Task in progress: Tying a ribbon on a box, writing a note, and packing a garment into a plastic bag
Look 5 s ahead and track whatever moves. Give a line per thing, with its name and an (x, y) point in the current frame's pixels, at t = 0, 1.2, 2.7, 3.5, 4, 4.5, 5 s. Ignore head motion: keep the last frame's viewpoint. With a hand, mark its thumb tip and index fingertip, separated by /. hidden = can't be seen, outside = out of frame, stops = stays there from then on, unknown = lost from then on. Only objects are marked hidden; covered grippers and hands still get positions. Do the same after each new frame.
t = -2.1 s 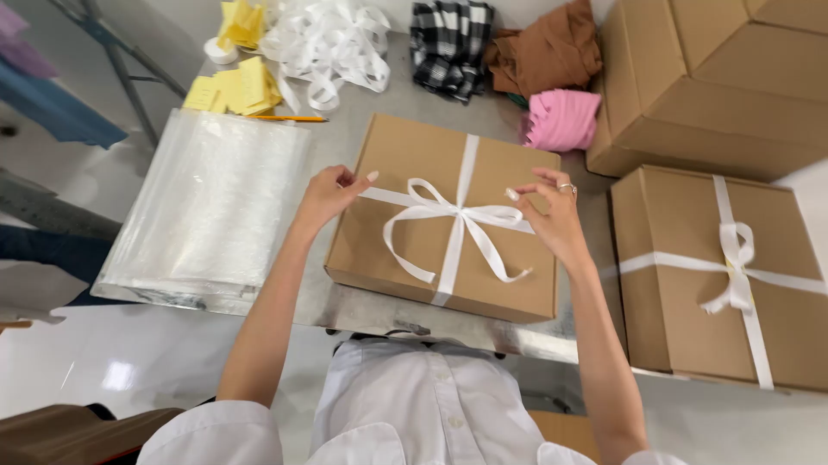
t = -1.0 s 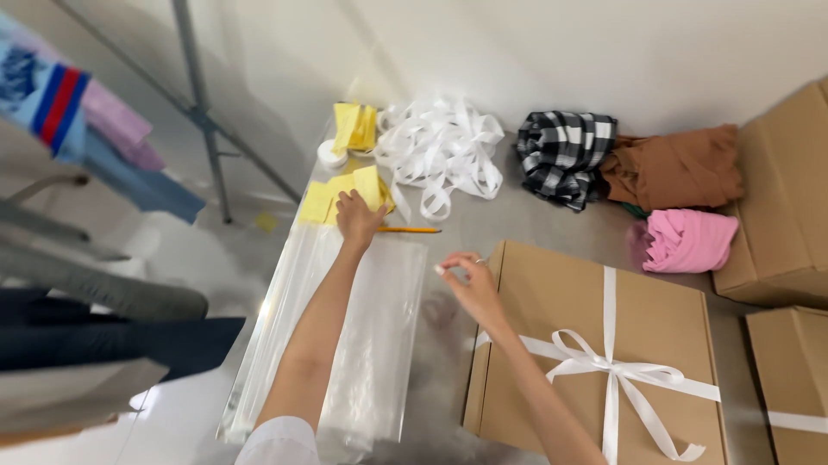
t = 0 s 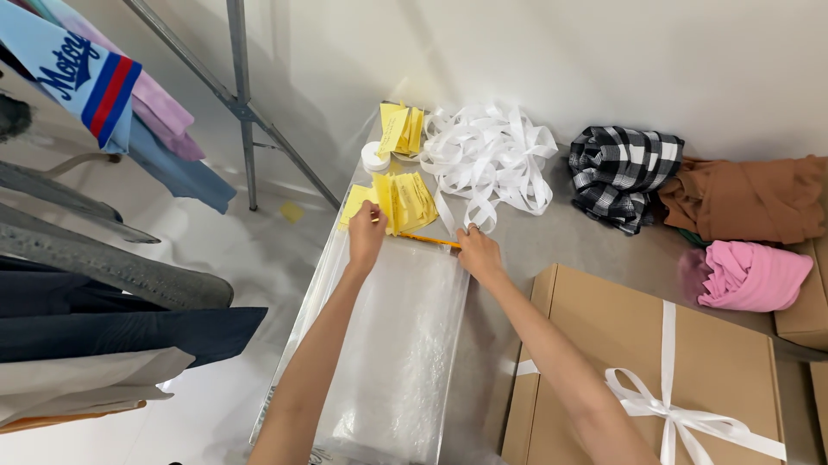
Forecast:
orange pencil with pink eraser: (428, 240) (433, 235) (547, 338) outside outside outside outside
yellow paper note: hidden (389, 194) (502, 306) outside outside outside outside
left hand: (382, 215)/(381, 213) (404, 211)/(396, 214) (528, 316)/(500, 293) outside outside/(795, 452) outside/(789, 450) (768, 458)/(746, 449)
right hand: (466, 252)/(463, 241) (450, 260)/(454, 266) (540, 301)/(557, 314) outside outside outside outside

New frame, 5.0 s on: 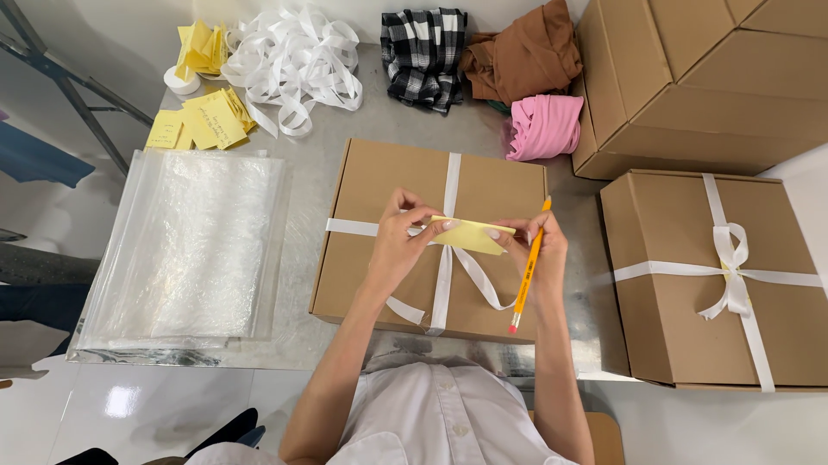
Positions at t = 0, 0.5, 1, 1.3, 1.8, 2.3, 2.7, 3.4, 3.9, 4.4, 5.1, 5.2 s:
orange pencil with pink eraser: (530, 265) (519, 267) (506, 260) (470, 234) (443, 168) (431, 154) (405, 147) (395, 155) stops
yellow paper note: (468, 235) (463, 243) (459, 245) (401, 221) (380, 187) stops
left hand: (452, 221)/(443, 222) (455, 222)/(445, 211) (434, 222)/(445, 222) (366, 204)/(373, 202) (358, 174)/(348, 192) (357, 192)/(348, 180) (360, 191)/(331, 180) stops
right hand: (492, 231)/(529, 236) (488, 224)/(515, 242) (473, 221)/(502, 234) (451, 196)/(463, 215) (404, 140)/(388, 137) (366, 158)/(381, 160) (358, 168)/(368, 176) (353, 175)/(365, 181) (355, 175)/(365, 181) stops

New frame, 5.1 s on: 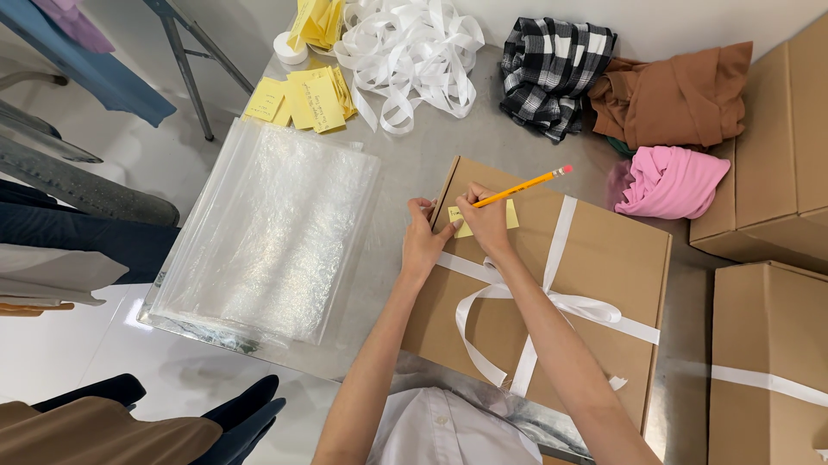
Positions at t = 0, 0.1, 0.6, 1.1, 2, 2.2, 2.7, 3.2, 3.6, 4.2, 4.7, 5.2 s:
orange pencil with pink eraser: (514, 190) (512, 190) (513, 191) (516, 189) (530, 198) (531, 184) (543, 196) (552, 200) (542, 188) (534, 201) (536, 187) (526, 216)
right hand: (463, 200)/(474, 211) (462, 200)/(474, 210) (465, 200)/(476, 210) (465, 201)/(476, 210) (456, 186)/(473, 198) (460, 183)/(473, 201) (493, 163)/(470, 161) (534, 163)/(503, 140) (559, 158)/(526, 127) (468, 186)/(480, 186) (475, 178)/(479, 200) (461, 186)/(468, 187)

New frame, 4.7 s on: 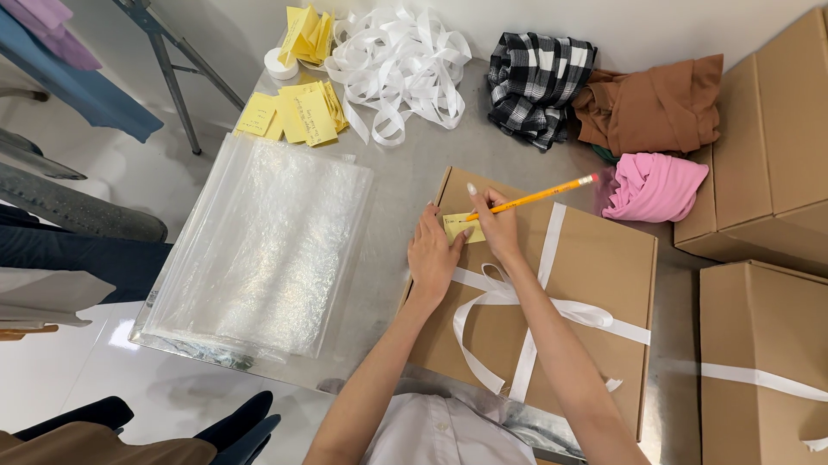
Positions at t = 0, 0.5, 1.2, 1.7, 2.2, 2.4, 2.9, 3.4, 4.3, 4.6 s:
orange pencil with pink eraser: (530, 198) (522, 227) (523, 201) (519, 203) (518, 202) (522, 203) (523, 203) (538, 196) stops
right hand: (471, 190)/(476, 211) (457, 199)/(464, 199) (462, 203)/(472, 217) (457, 206)/(467, 219) (464, 208)/(472, 220) (467, 205)/(475, 217) (469, 205)/(477, 217) (478, 204)/(486, 214) stops

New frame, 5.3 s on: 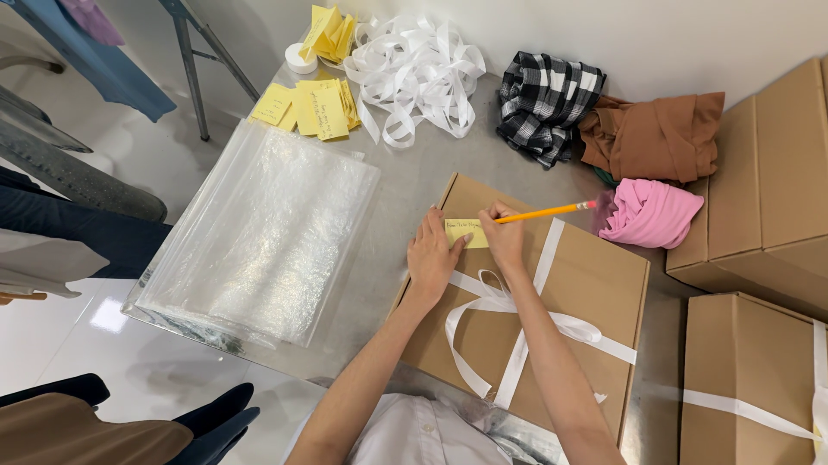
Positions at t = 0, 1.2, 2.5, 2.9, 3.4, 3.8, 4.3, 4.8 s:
orange pencil with pink eraser: (540, 213) (542, 214) (554, 215) (549, 218) (553, 216) (564, 218) stops
right hand: (484, 214)/(491, 225) (491, 214)/(497, 226) (496, 213)/(503, 227) (498, 213)/(503, 226) (499, 215)/(504, 226) (504, 209)/(510, 222) stops

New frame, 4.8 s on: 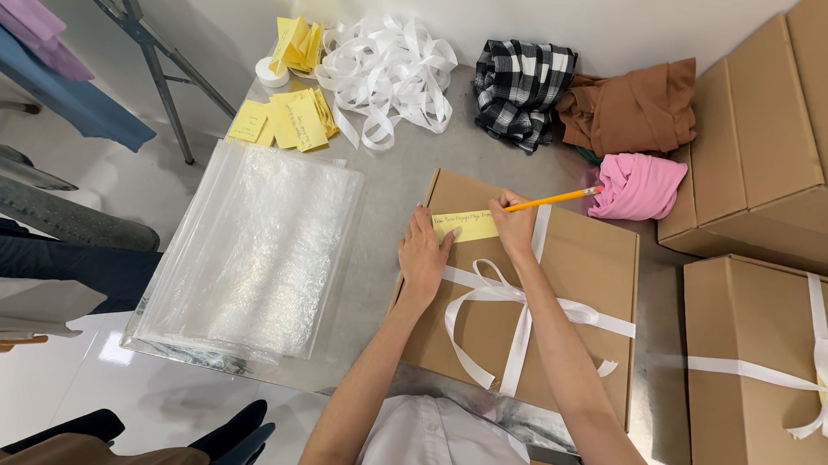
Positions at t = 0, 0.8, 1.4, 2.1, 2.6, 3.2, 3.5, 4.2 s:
orange pencil with pink eraser: (547, 200) (572, 218) (506, 210) (497, 212) (499, 212) (516, 206) (509, 211) (509, 213)
left hand: (455, 230)/(430, 214) (455, 230)/(429, 214) (451, 236)/(427, 214) (444, 244)/(412, 227) stops
right hand: (495, 202)/(500, 213) (503, 187)/(511, 199) (450, 211)/(459, 223) (442, 218)/(454, 229) (446, 216)/(456, 228) (456, 216)/(466, 227) (448, 213)/(459, 225) (455, 215)/(464, 226)

